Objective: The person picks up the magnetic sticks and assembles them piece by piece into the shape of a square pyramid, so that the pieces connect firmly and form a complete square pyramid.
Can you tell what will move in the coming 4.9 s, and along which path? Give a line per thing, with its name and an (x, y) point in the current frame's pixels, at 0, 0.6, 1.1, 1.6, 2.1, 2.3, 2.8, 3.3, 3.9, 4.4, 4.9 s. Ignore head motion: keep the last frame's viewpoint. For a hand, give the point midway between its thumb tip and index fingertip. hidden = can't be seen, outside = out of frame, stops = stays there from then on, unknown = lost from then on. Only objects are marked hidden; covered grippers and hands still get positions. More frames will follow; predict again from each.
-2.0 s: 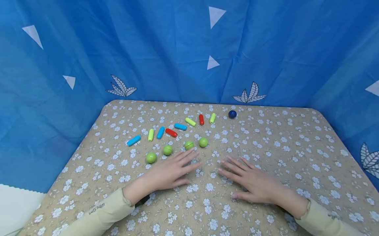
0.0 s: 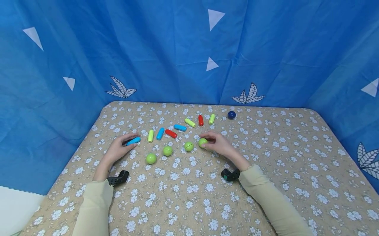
blue magnetic stick: (133, 141) (132, 140) (137, 132) (162, 133) (199, 157) (202, 158) (203, 161) (205, 159) (212, 155) stops
green magnetic ball: (203, 143) (204, 142) (205, 141) (211, 141) (220, 155) (220, 157) (215, 162) (217, 160) (224, 155) stops
left hand: (136, 139) (132, 139) (137, 132) (163, 135) (200, 159) (204, 160) (205, 163) (201, 161) (195, 150) stops
right hand: (200, 141) (201, 141) (201, 139) (210, 138) (218, 154) (219, 158) (213, 163) (215, 161) (223, 156) stops

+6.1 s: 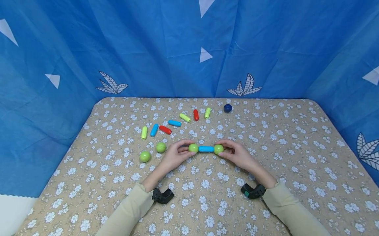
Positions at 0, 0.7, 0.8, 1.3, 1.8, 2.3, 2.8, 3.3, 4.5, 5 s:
green magnetic ball: (219, 149) (218, 150) (217, 152) (212, 160) (209, 165) stops
green magnetic ball: (193, 149) (194, 141) (195, 140) (202, 137) (203, 139) stops
yellow-green magnetic stick: (144, 133) (144, 133) (144, 133) (144, 133) (144, 133) (144, 133) (144, 132) (144, 131) (182, 136) (194, 140)
left hand: (193, 149) (194, 142) (195, 139) (202, 136) (201, 137) (178, 139) (151, 126) (143, 130) (183, 137) (194, 141)
right hand: (217, 149) (217, 150) (217, 152) (212, 160) (212, 158) (204, 138) stops

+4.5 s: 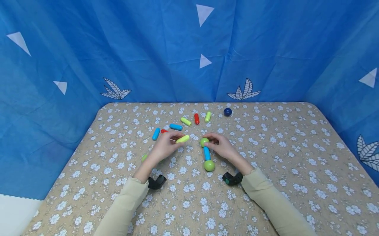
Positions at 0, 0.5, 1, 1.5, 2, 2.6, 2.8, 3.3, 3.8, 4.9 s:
blue magnetic stick: (207, 153) (207, 153) (207, 153) (207, 153) (207, 153) (207, 153) (207, 153) (209, 153) (209, 154) (197, 162)
green magnetic ball: (209, 166) (209, 166) (209, 166) (209, 166) (209, 166) (209, 166) (209, 166) (210, 166) (208, 166) (184, 164)
green magnetic ball: (204, 142) (205, 142) (205, 143) (205, 143) (205, 143) (205, 144) (205, 143) (208, 142) (211, 142) (210, 159)
yellow-green magnetic stick: (183, 139) (194, 143) (194, 144) (194, 144) (194, 144) (194, 145) (195, 144) (196, 143) (199, 141) (208, 148)
green magnetic ball: (162, 151) (162, 151) (162, 151) (162, 150) (168, 147) (182, 145) (183, 145) (184, 143) (187, 139) (206, 138)
left hand: (183, 140) (194, 144) (192, 144) (166, 150) (171, 149) (183, 145) (184, 145) (178, 147) (208, 167) (186, 165)
right hand: (203, 140) (204, 140) (203, 142) (203, 142) (203, 142) (203, 142) (204, 142) (205, 141) (209, 141) (212, 161)

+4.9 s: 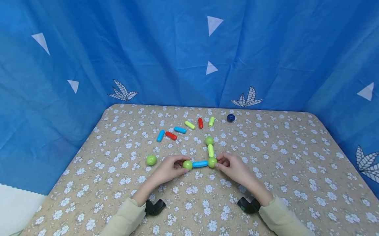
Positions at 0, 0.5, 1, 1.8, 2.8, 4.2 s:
blue magnetic stick: (160, 136) (160, 136) (160, 136) (161, 136) (153, 133) (153, 130)
left hand: (190, 166) (187, 164) (173, 158) (160, 136) (148, 132) (154, 130)
right hand: (215, 164) (217, 144) (210, 143) stops

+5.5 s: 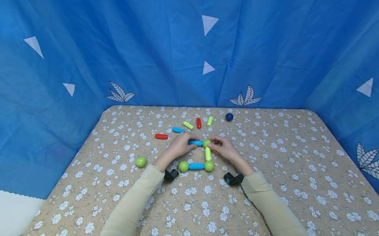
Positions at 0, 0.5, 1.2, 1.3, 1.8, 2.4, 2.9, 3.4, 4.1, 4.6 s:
green magnetic ball: (141, 162) (141, 162) (141, 161) (141, 162) (161, 150) (178, 143) (185, 144) stops
left hand: (198, 144) (194, 144) (147, 160) (145, 163) (164, 151) (180, 142) (186, 142) (185, 142) (179, 129) (179, 130)

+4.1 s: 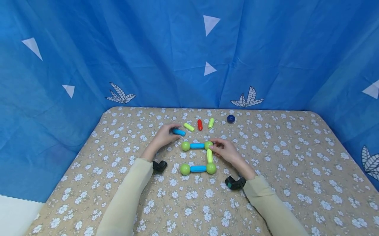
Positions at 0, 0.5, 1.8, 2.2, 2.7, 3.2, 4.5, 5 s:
blue magnetic stick: (179, 132) (178, 132) (185, 156) stops
left hand: (180, 131) (179, 131) (184, 156) (184, 155) (184, 155) (184, 147) (186, 148) (183, 132)

